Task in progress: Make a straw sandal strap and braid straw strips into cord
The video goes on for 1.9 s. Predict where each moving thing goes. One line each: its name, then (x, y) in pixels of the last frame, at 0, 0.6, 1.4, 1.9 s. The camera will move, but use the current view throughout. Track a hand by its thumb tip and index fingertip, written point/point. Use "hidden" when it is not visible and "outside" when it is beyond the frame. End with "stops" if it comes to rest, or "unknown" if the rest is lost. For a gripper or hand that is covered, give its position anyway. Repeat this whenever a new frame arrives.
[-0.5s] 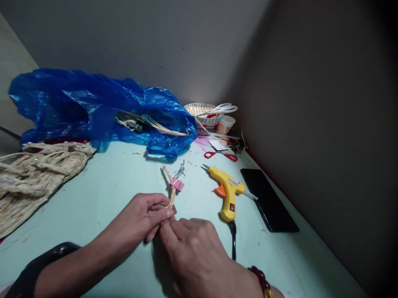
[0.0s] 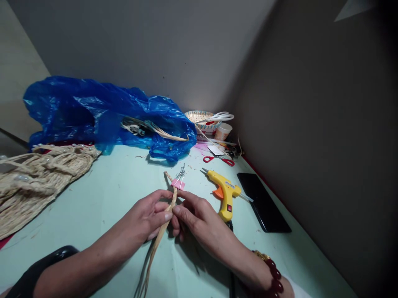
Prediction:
left hand: (182, 210)/(179, 203) (167, 210)/(168, 225) (161, 242)/(177, 226) (181, 204)/(178, 212)
right hand: (174, 205)/(167, 206) (176, 208)/(177, 224) (173, 212)/(172, 227) (176, 210)/(171, 227)

